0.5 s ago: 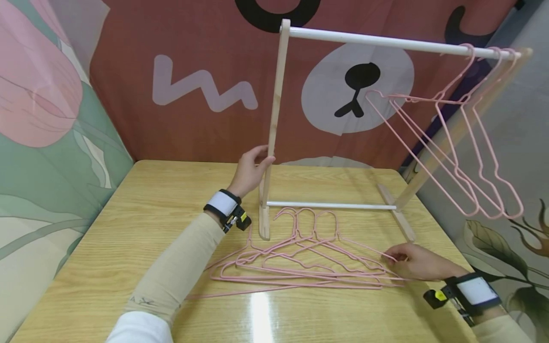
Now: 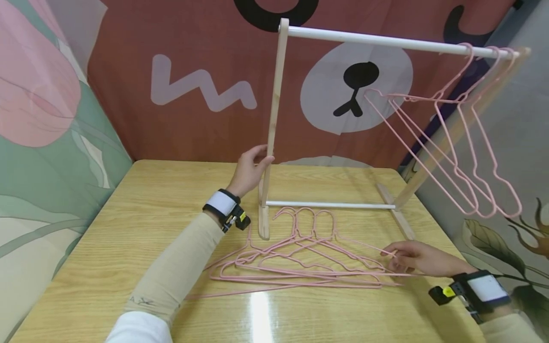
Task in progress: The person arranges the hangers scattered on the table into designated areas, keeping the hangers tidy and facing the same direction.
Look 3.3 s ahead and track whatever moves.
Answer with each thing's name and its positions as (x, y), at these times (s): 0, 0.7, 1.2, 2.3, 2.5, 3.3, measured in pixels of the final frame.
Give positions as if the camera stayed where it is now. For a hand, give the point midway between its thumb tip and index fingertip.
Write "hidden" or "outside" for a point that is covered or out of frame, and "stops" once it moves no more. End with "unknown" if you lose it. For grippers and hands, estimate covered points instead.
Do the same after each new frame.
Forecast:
pink wire hanger: (333, 252) (337, 252) (340, 247) (349, 232) (353, 223) (369, 177)
right hand: (390, 258) (401, 256) (406, 250) (422, 239) (421, 234) (422, 206)

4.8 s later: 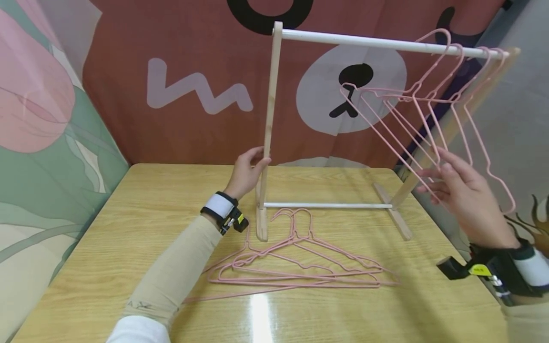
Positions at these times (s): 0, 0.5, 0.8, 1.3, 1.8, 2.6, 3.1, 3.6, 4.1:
right hand: (442, 154) (440, 156) (439, 156) (435, 158) (430, 170) (417, 191) (405, 208) (384, 224) (371, 241)

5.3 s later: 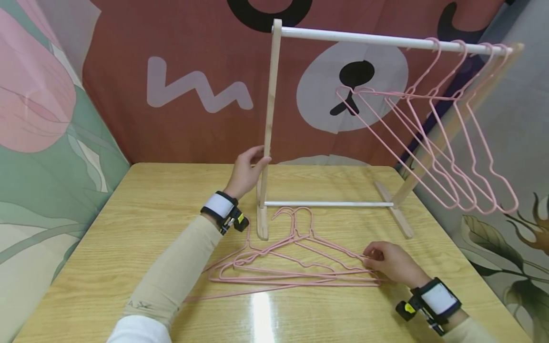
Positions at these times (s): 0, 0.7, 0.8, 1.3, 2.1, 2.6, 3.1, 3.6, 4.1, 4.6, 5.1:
pink wire hanger: (311, 256) (312, 255) (312, 255) (314, 253) (318, 251) (320, 253) (323, 244) (324, 239) (330, 227) (340, 207) (351, 190)
right hand: (366, 262) (365, 264) (365, 263) (367, 257) (373, 256) (378, 261) (383, 253) (386, 248) (393, 239) (401, 229) (403, 224)

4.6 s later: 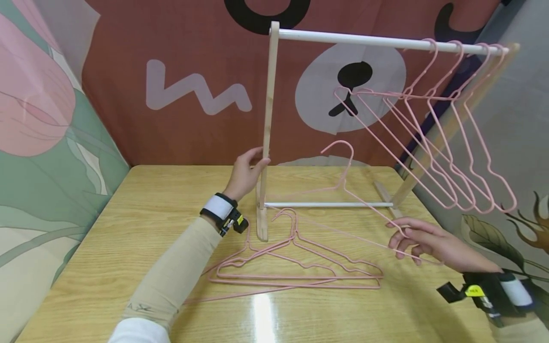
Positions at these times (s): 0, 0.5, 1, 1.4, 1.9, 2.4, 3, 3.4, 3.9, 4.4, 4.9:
pink wire hanger: (339, 208) (350, 190) (354, 165) (373, 132) (383, 114) (382, 119) (380, 124) stops
right hand: (400, 229) (402, 224) (396, 211) (403, 185) (407, 161) (408, 157) (404, 159) (402, 162) (403, 168) (397, 182) (387, 206)

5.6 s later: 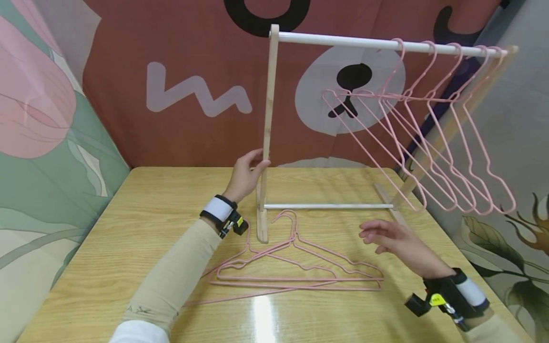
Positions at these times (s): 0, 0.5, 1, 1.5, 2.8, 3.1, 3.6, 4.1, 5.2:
right hand: (368, 231) (353, 249) (347, 259) (346, 263) (349, 263) (350, 264) (358, 268) (362, 261) (366, 257)

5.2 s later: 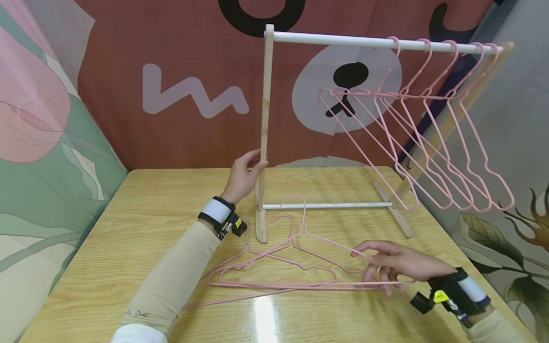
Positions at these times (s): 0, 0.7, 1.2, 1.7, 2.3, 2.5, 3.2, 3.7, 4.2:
pink wire hanger: (304, 255) (310, 244) (317, 234) (326, 223) (336, 197) (344, 183) (368, 132) (371, 119) (366, 120)
right hand: (365, 257) (377, 247) (388, 241) (400, 232) (411, 213) (418, 206) (423, 169) (416, 153) (409, 152)

